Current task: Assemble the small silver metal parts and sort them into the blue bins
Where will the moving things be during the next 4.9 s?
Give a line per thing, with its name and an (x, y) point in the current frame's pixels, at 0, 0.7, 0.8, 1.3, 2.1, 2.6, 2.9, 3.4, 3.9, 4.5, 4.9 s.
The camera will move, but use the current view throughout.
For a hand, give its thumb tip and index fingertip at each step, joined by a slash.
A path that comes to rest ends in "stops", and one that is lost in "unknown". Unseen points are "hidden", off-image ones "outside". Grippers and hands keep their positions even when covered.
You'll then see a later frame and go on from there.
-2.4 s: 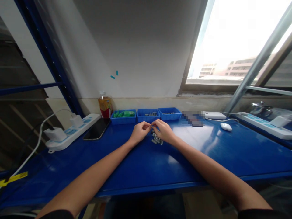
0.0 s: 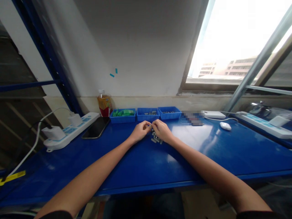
left hand: (153, 127)/(152, 126) (151, 123)/(151, 131) (150, 123)/(151, 131) (152, 127)/(152, 126) (150, 123)/(150, 129) (152, 125)/(151, 126) (152, 125)/(151, 127) (152, 125)/(152, 125) (152, 127)/(153, 126) (149, 123)/(151, 128) (152, 134)/(153, 132)
right hand: (153, 125)/(152, 127) (152, 126)/(152, 128) (153, 126)/(152, 128) (154, 126)/(153, 127) (153, 125)/(152, 127) (154, 123)/(154, 127) (154, 124)/(153, 127) (154, 125)/(154, 128) (154, 124)/(155, 128) (153, 124)/(153, 125) (169, 112)/(171, 110)

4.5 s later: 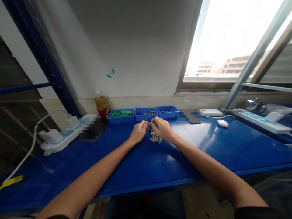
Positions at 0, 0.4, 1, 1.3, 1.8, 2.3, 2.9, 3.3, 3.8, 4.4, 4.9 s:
left hand: (147, 122)/(149, 127) (150, 133)/(152, 132) (149, 125)/(147, 126) (151, 127)/(150, 124) (149, 123)/(148, 125) (150, 125)/(150, 126) (151, 125)/(149, 127) (150, 127)/(149, 130) (151, 129)/(148, 132) (150, 127)/(150, 124) (149, 124)/(151, 126)
right hand: (151, 124)/(151, 124) (167, 111)/(168, 109) (151, 129)/(150, 127) (152, 125)/(151, 126) (151, 125)/(150, 124) (153, 123)/(152, 124) (152, 127)/(150, 128) (152, 128)/(152, 130) (152, 130)/(152, 132) (152, 124)/(153, 129) (151, 125)/(150, 123)

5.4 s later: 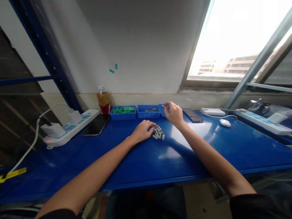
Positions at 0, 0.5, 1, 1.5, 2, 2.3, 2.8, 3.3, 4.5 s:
small silver metal part: hidden hidden (151, 122) (152, 122) (153, 123) (158, 117) hidden hidden hidden
left hand: (155, 129)/(156, 127) (153, 132)/(156, 132) (152, 120)/(150, 124) (152, 121)/(151, 128) (152, 124)/(153, 126) (152, 126)/(154, 126) (153, 129)/(153, 130) (152, 123)/(150, 122) (155, 141)/(156, 139)
right hand: (165, 109)/(165, 107) (167, 116)/(166, 116) (153, 126)/(152, 122) (154, 124)/(154, 126) (154, 124)/(154, 126) (158, 118)/(158, 119) (165, 116)/(166, 111) (153, 125)/(153, 126) (167, 108)/(170, 107)

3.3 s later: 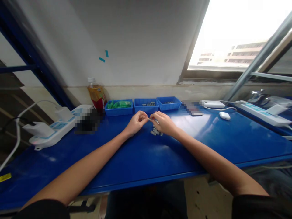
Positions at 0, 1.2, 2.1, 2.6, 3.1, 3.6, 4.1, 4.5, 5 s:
left hand: (149, 119)/(147, 117) (153, 137)/(154, 135) (147, 119)/(146, 123) (148, 120)/(148, 121) (148, 122)/(148, 119) (147, 119)/(148, 122) (149, 123)/(155, 118) (149, 117)/(147, 119) (148, 113)/(146, 119)
right hand: (150, 121)/(150, 121) (166, 101)/(168, 100) (149, 124)/(150, 122) (149, 121)/(149, 122) (149, 120)/(150, 123) (150, 117)/(151, 118) (156, 116)/(154, 116) (149, 122)/(150, 118) (150, 119)/(150, 119)

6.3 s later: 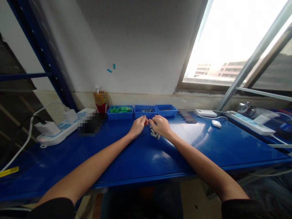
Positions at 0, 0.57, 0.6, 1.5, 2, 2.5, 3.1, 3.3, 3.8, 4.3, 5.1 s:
small silver metal part: hidden hidden hidden hidden hidden hidden (150, 123) (149, 122) (151, 121) (153, 117) hidden
left hand: (146, 117)/(148, 123) (150, 129)/(150, 127) (150, 129)/(150, 128) (152, 122)/(147, 128) (152, 124)/(151, 123) (149, 120)/(150, 125) (151, 125)/(149, 124) (151, 123)/(148, 122) (151, 123)/(150, 123) (152, 123)/(151, 127) (152, 130)/(149, 129)
right hand: (150, 119)/(154, 125) (161, 120)/(162, 120) (159, 120)/(160, 120) (152, 126)/(150, 125) (152, 121)/(152, 125) (152, 120)/(151, 121) (153, 124)/(150, 122) (151, 126)/(149, 125) (151, 122)/(152, 126) (154, 117)/(154, 119) (152, 122)/(152, 121)

